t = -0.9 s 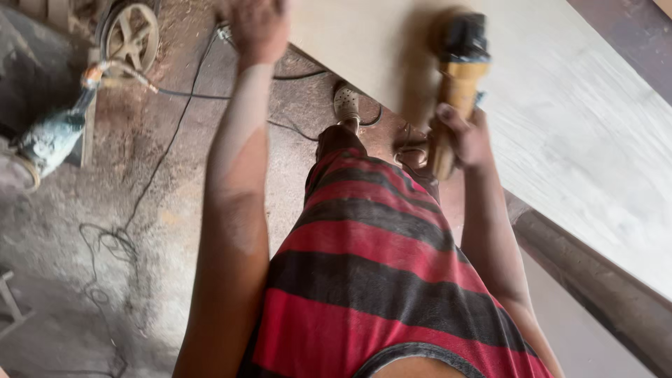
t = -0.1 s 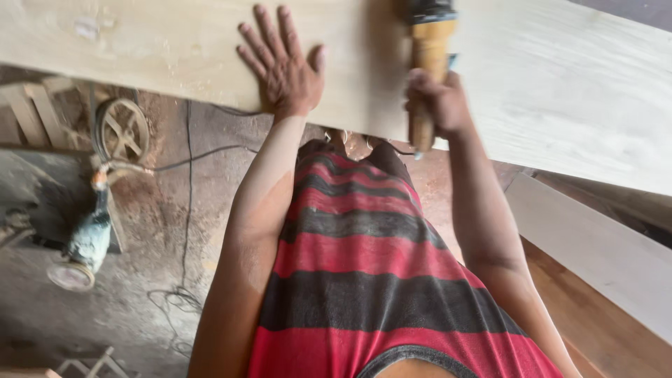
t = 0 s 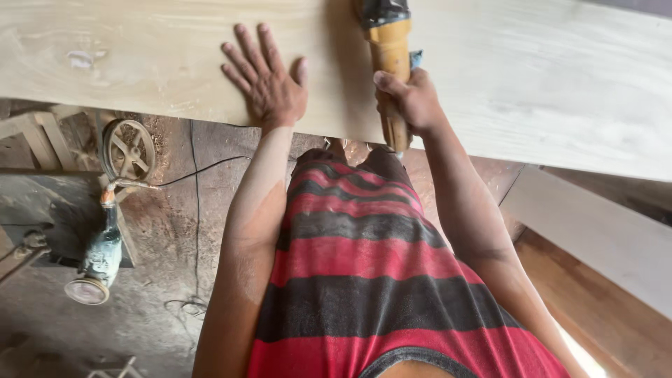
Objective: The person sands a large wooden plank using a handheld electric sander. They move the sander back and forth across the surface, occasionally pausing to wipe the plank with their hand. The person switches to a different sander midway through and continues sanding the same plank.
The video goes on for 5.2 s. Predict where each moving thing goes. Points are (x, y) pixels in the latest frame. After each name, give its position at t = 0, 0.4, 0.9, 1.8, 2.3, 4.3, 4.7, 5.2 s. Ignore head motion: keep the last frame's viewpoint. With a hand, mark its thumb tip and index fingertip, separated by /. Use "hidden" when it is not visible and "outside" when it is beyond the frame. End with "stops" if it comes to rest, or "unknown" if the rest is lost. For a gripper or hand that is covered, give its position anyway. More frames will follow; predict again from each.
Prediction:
yellow and black electric sander: (390, 55) (500, 62) (567, 88) (545, 117) (465, 122) (473, 140) (515, 141) (583, 139)
left hand: (302, 53)/(257, 21) (293, 51)/(249, 19) (289, 46)/(249, 12) (308, 40)/(268, 6) (349, 20)/outside unknown
right hand: (384, 74)/(388, 80) (489, 77)/(482, 81) (552, 99)/(536, 98) (532, 128)/(516, 124) (459, 141)/(454, 142) (472, 159)/(469, 150) (509, 156)/(501, 155) (580, 140)/(565, 137)

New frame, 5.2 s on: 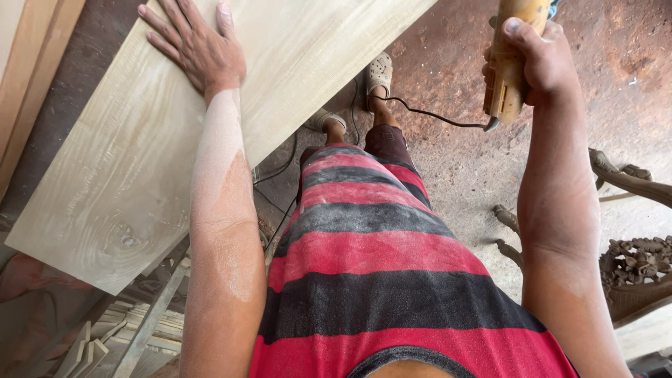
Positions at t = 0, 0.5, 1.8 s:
yellow and black electric sander: (521, 19) (377, 87) (421, 52)
left hand: (220, 6)/outside (219, 11)/outside (210, 24)/outside
right hand: (505, 31)/(498, 29) (381, 115)/(394, 105) (418, 81)/(425, 72)

